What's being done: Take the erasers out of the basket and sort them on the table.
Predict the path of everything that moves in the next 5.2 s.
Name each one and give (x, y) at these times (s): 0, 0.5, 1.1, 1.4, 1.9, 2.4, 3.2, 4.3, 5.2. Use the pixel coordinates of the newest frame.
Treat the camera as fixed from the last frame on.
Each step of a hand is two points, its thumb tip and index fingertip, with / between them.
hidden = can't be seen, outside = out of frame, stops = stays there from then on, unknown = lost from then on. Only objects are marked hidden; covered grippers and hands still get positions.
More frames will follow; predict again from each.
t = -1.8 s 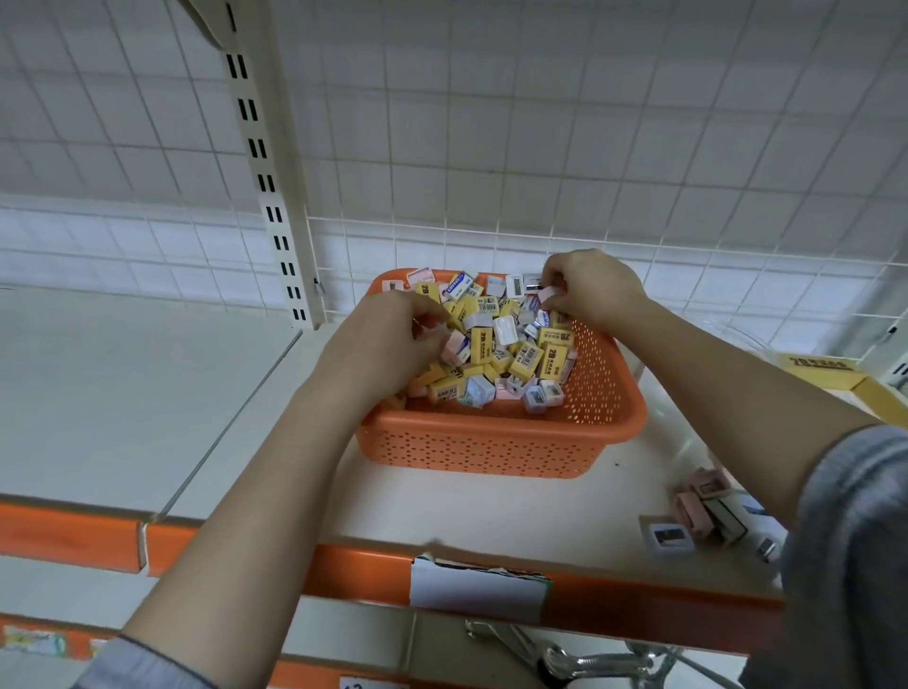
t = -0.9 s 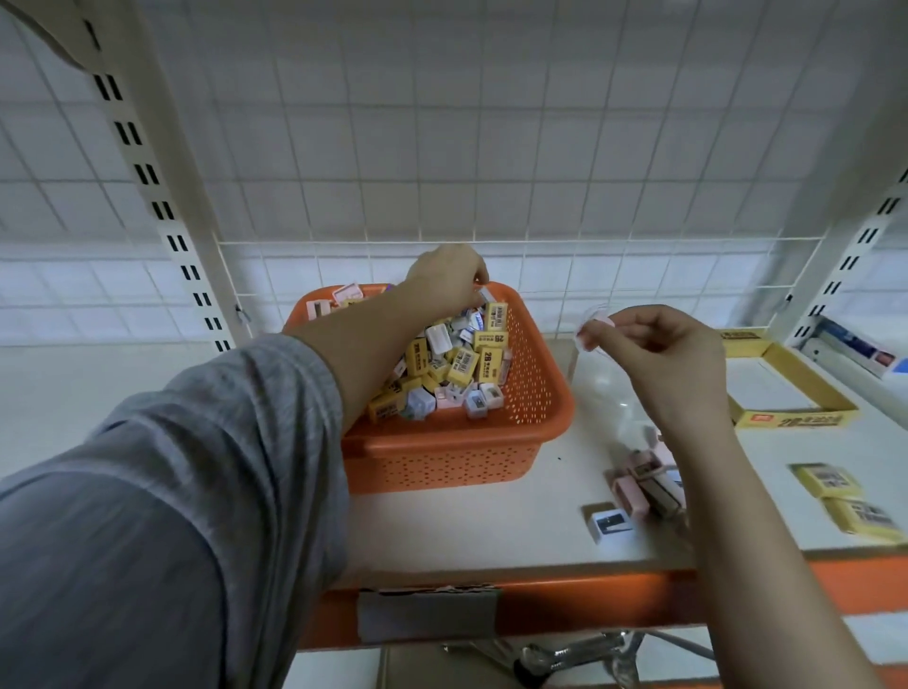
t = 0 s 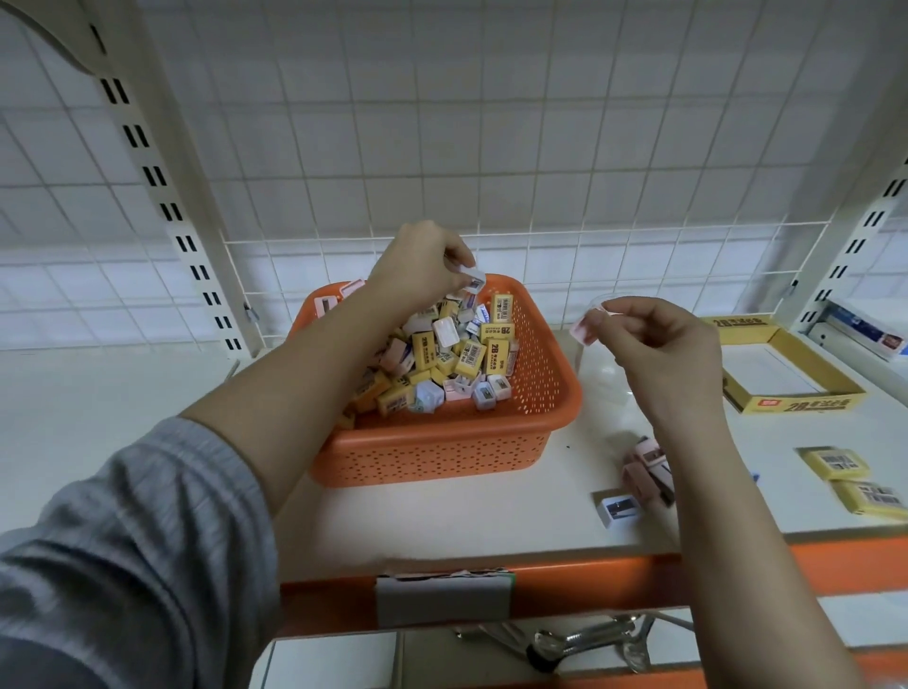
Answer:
pink pencil sharpener: (585, 330) (669, 376) (712, 437) stops
pale grey pencil sharpener: (471, 278) (550, 350) (641, 457) (626, 461) (603, 466) stops
small white eraser: hidden hidden hidden hidden hidden (471, 279) (496, 272) (556, 316) (704, 396)
pale blue pencil sharpener: hidden hidden (455, 287) (455, 287) (455, 287) (455, 287) hidden (444, 273) (641, 400)
left hand: (467, 274)/(469, 260) (547, 339)/(551, 316) (640, 448)/(624, 428) (623, 441)/(611, 427) (542, 359)/(544, 341) (377, 322)/(390, 310) (422, 274)/(415, 269) (444, 267)/(445, 252) (640, 410)/(640, 372)
right hand: (594, 315)/(601, 311) (681, 357)/(679, 358) (719, 416)/(705, 421) (745, 411)/(727, 414) (653, 341)/(639, 348) (462, 270)/(482, 286) (493, 266)/(500, 280) (559, 319)/(564, 301) (711, 393)/(707, 386)

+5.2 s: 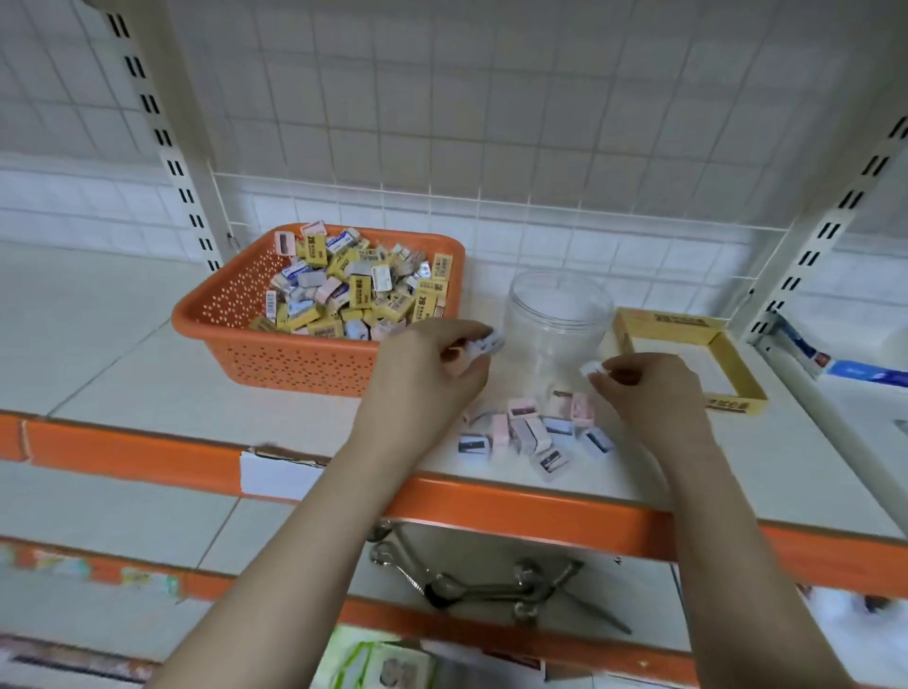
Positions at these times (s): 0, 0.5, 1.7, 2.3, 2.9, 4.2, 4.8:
pale blue pencil sharpener: (484, 345) (518, 380) hidden hidden hidden hidden hidden
white wrapped eraser: (382, 278) (382, 278) (388, 284) (408, 249) (462, 286) hidden (606, 387)
blue and white eraser: (342, 241) (342, 241) (342, 241) (342, 241) (356, 240) (284, 270) (586, 347)
left hand: (481, 354)/(492, 322) (513, 382)/(517, 360) (250, 261)/(268, 247) (300, 229)/(314, 220) (336, 242)/(338, 245) (284, 271)/(295, 243) (590, 357)/(609, 330)
right hand: (595, 367)/(601, 364) (619, 377)/(608, 379) (363, 266)/(399, 274) (388, 246)/(403, 239) (437, 274)/(455, 264) (483, 306)/(488, 298) (799, 436)/(812, 410)

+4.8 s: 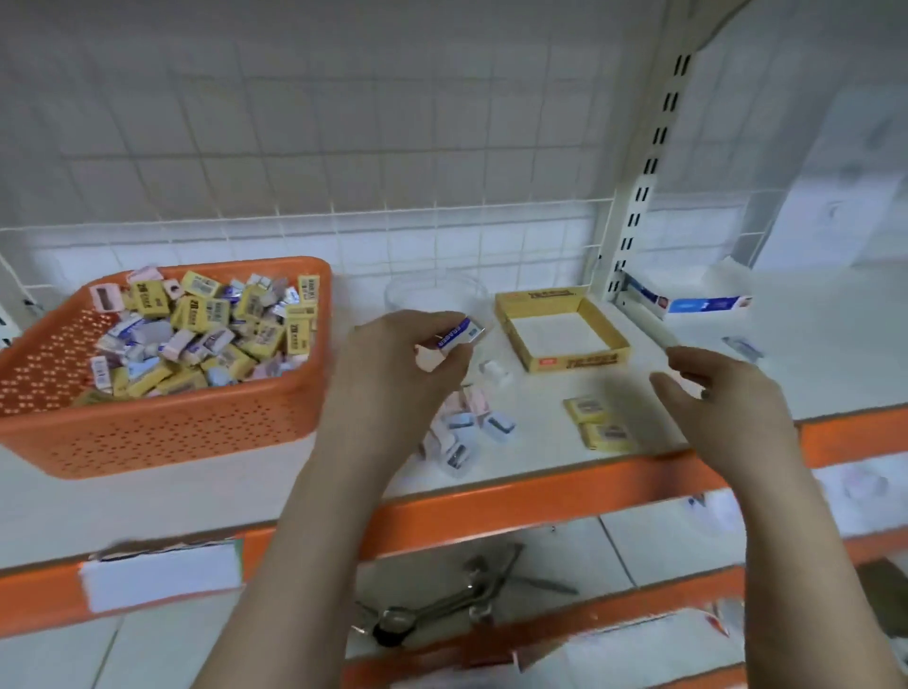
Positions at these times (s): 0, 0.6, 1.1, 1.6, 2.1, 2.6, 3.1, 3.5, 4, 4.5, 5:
blue and white eraser: (457, 335) (733, 347) (721, 351) stops
yellow eraser: hidden hidden hidden hidden hidden (243, 318) (212, 273) (194, 294) (336, 315) (622, 376) (615, 394)
pink pencil sharpener: hidden hidden hidden hidden hidden hidden hidden (185, 322) (219, 296) (428, 377) (409, 393)
left hand: (462, 344)/(474, 314) (746, 349)/(733, 351) (683, 314)/(680, 314) (317, 301)/(324, 286) (65, 313)/(93, 302) (73, 326)/(105, 318) (197, 351)/(167, 342) (176, 324)/(158, 330) (194, 294)/(203, 285) (443, 374)/(428, 374) (420, 393)/(407, 373)
right hand: (654, 370)/(659, 345) (896, 420)/(887, 387) (837, 380)/(820, 345) (533, 338)/(525, 297) (239, 330)/(230, 302) (265, 335)/(249, 317) (256, 293)/(266, 280) (252, 312)/(241, 296) (373, 329)/(376, 309) (617, 381)/(625, 395) (616, 390)/(622, 381)

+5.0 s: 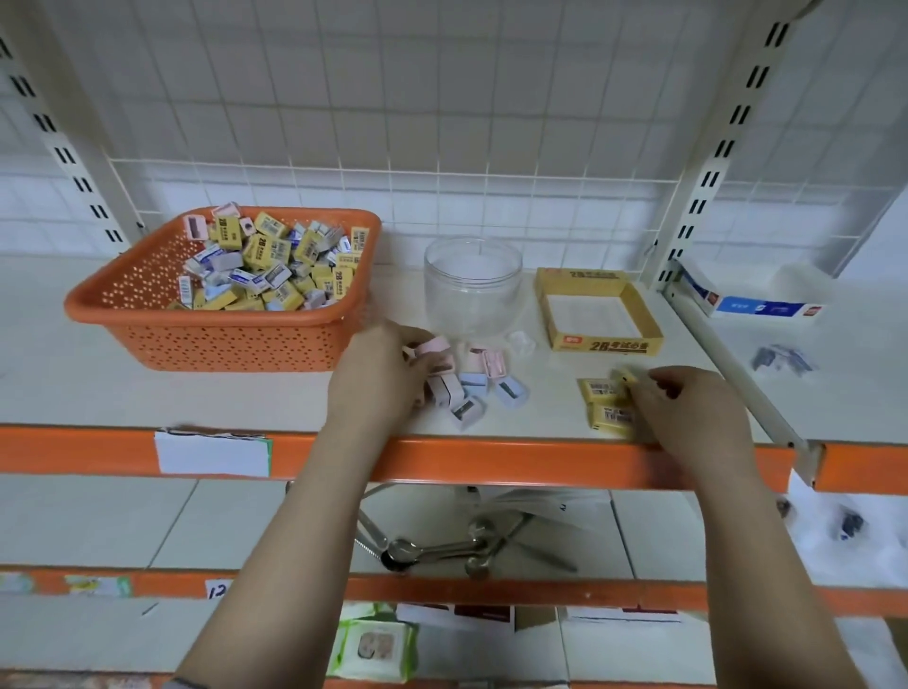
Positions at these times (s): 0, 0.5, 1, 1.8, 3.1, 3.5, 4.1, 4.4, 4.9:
yellow eraser: hidden hidden (296, 270) (321, 263) (410, 279) (597, 340) (657, 414) stops
white pencil sharpener: hidden hidden hidden hidden (301, 237) (446, 366) (414, 385) (409, 374) (397, 384)
left hand: (439, 348)/(432, 329) (361, 290)/(373, 277) (195, 237)/(213, 232) (194, 241)/(213, 239) (312, 252)/(323, 210) (459, 378)/(446, 326) (426, 392)/(415, 358) (424, 377)/(414, 353) (282, 268)/(290, 253)
right hand: (633, 377)/(645, 370) (520, 329)/(523, 317) (325, 250)/(329, 235) (335, 259)/(334, 249) (422, 281)/(434, 284) (605, 340)/(613, 347) (667, 384)/(661, 385) (628, 365)/(620, 359) (464, 295)/(459, 290)

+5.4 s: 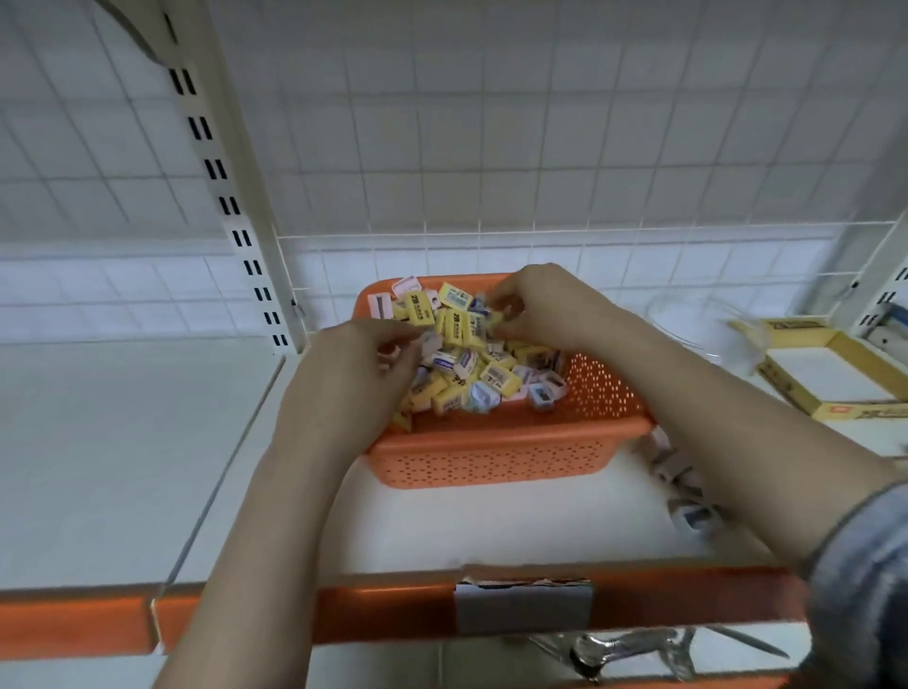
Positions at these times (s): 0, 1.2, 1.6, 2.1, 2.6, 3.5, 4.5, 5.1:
yellow eraser: (499, 320) (587, 313) (671, 343) outside outside outside stops
yellow eraser: (418, 308) (431, 299) (505, 287) (869, 417) outside outside stops
yellow eraser: hidden hidden hidden hidden hidden hidden (515, 362) (518, 319)
left hand: (415, 336)/(421, 320) (444, 309)/(437, 277) (522, 290)/(516, 269) (852, 383)/(844, 367) outside (894, 425)/(885, 414) (392, 332)/(402, 319) (429, 326)/(420, 320)
right hand: (487, 326)/(481, 298) (556, 315)/(590, 297) (648, 344)/(665, 335) outside outside outside (495, 389)/(510, 367) (526, 321)/(532, 319)

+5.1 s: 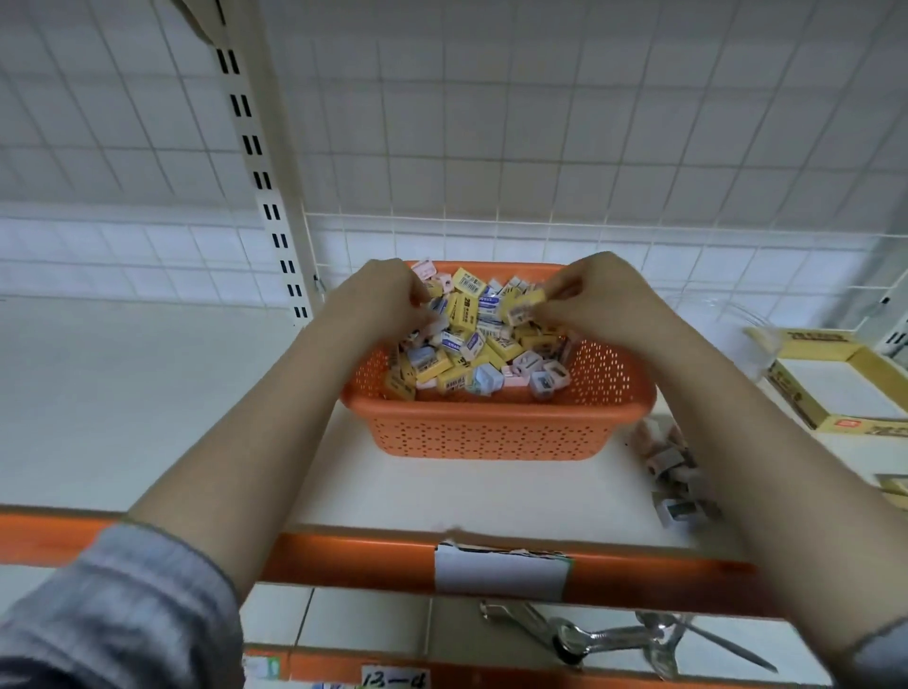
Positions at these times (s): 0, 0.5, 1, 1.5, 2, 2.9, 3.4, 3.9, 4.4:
yellow eraser: (522, 305) (583, 311) (742, 333) outside outside hidden hidden hidden hidden
pale grey pencil sharpener: hidden (437, 309) (556, 302) (768, 430) hidden hidden hidden hidden hidden
yellow eraser: (568, 297) (568, 297) (568, 297) (568, 297) (568, 297) (568, 297) (568, 297) (553, 287) (537, 277)
left hand: (437, 306)/(430, 300) (434, 315)/(436, 305) (556, 301)/(559, 292) (775, 432)/(764, 402) (806, 421)/(794, 405) (717, 344)/(724, 333) (420, 307)/(434, 302) (417, 306)/(427, 299) (410, 290)/(419, 288)
right hand: (530, 307)/(536, 306) (591, 322)/(596, 311) (751, 343)/(760, 340) outside outside (870, 394)/(850, 391) (579, 312)/(576, 306) (531, 288)/(545, 287) (537, 277)/(557, 277)

